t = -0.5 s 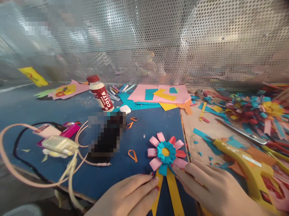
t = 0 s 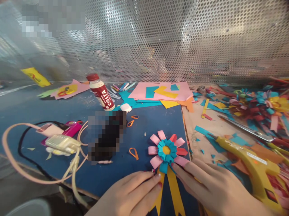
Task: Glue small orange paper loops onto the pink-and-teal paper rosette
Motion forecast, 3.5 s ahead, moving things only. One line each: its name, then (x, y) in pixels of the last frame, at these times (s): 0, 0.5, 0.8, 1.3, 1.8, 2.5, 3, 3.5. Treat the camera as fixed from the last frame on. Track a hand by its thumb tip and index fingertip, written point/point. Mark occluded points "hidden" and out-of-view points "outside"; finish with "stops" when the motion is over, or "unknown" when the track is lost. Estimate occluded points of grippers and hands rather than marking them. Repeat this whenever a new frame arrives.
yellow notched paper strip: (159, 192) (161, 192) (161, 193) (161, 195) (160, 196) (160, 195) (161, 199) (160, 191)
left hand: (151, 200)/(163, 189) (153, 200)/(164, 189) (151, 200)/(164, 189) (158, 213)/(163, 188) (164, 214)/(164, 188) (163, 213)/(164, 188) outside/(165, 193) outside/(175, 195)
right hand: (187, 183)/(174, 168) (189, 185)/(174, 168) (188, 185)/(174, 168) (184, 181)/(173, 168) (184, 160)/(165, 155) (181, 165)/(165, 159) (223, 160)/(202, 150) (248, 169)/(278, 196)

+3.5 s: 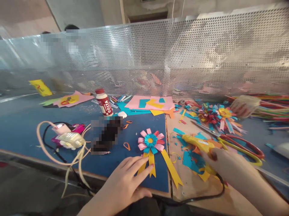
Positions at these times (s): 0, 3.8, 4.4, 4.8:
pink-and-teal paper rosette: (150, 141) (150, 141) (150, 141) (147, 135)
yellow hot glue gun: (201, 145) hidden (196, 140) (198, 140)
yellow notched paper strip: (143, 164) (139, 155) stops
yellow notched paper strip: (172, 169) (160, 176) (160, 168) (161, 164)
left hand: (150, 194)/(153, 167) (157, 187)/(164, 183) (156, 177)/(165, 172) (158, 175)/(165, 169)

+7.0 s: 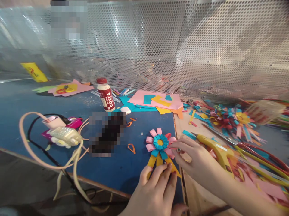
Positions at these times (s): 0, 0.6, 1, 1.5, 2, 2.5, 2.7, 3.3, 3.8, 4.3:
pink-and-teal paper rosette: (160, 143) (160, 143) (161, 143) (164, 136) (164, 147) (161, 141) (159, 139) (159, 139) (167, 119) (167, 147)
yellow notched paper strip: (151, 163) (151, 163) (150, 169) (152, 163) (161, 130) (158, 124) (156, 122) (156, 123) (157, 146) (159, 176)
yellow notched paper strip: (172, 166) (173, 169) (172, 169) (173, 163) (174, 135) (170, 127) (168, 125) (167, 126) (173, 148) (180, 175)
left hand: (186, 200)/(177, 175) (151, 179)/(154, 171) (133, 176)/(140, 169) (133, 175)/(141, 170) (133, 166)/(140, 156) (153, 154)/(158, 143) (153, 155)/(157, 145) (140, 154)/(150, 149) (131, 155)/(140, 152) (132, 153)/(139, 152)
right hand: (173, 150)/(168, 151) (170, 152)/(162, 153) (172, 139)/(163, 139) (169, 127)/(166, 122) (190, 195)/(171, 183) (171, 143)/(164, 140) (168, 149)/(162, 144) (162, 146)/(159, 135) (176, 118)/(174, 122) (176, 129)/(173, 132)

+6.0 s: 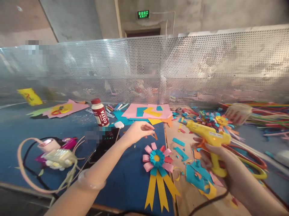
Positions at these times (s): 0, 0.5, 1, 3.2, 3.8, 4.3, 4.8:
yellow hot glue gun: (208, 134) (187, 145) (191, 154) hidden hidden hidden (192, 143)
small orange paper loop: (154, 136) (153, 138) (153, 140) (152, 140) (151, 142) stops
left hand: (153, 132)/(154, 130) (152, 134)/(153, 132) (153, 137)/(154, 136) (151, 135)/(152, 134) (151, 137)/(152, 136) stops
right hand: (206, 145)/(205, 150) (178, 157)/(180, 160) (183, 161)/(182, 163) unknown

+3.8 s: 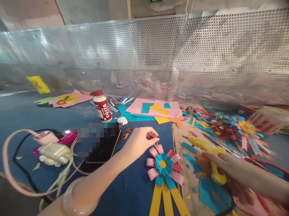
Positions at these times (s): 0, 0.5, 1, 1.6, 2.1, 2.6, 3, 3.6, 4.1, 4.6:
small orange paper loop: (157, 146) (157, 146) (157, 148) (159, 144) (160, 147) (162, 150) (160, 152) (159, 152) stops
left hand: (158, 140)/(159, 139) (157, 140)/(158, 139) (156, 141)/(157, 140) (158, 144)/(162, 144) (158, 146)/(162, 146) (158, 147)/(162, 149) (158, 148)/(163, 149) (158, 147)/(162, 150) (157, 147)/(160, 152) (137, 125)/(138, 126)

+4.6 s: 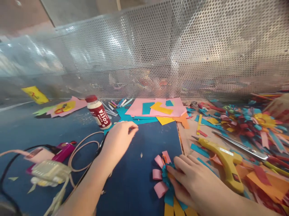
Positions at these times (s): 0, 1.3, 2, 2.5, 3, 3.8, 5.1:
yellow hot glue gun: (223, 155) (244, 130) (220, 156) (231, 179) (224, 175) (223, 178) hidden
small orange paper loop: hidden (150, 134) (159, 142) (158, 152) (159, 154) (159, 155) (156, 163)
left hand: (138, 131)/(139, 132) (150, 134)/(147, 132) (157, 142)/(153, 140) (154, 150)/(153, 147) (156, 153)/(153, 149) (155, 154)/(151, 150) (156, 159)/(153, 158)
right hand: (176, 174)/(174, 178) (246, 144)/(241, 152) (218, 177)/(199, 170) (223, 200)/(210, 199) (209, 193)/(208, 198) (210, 198)/(199, 187) unknown

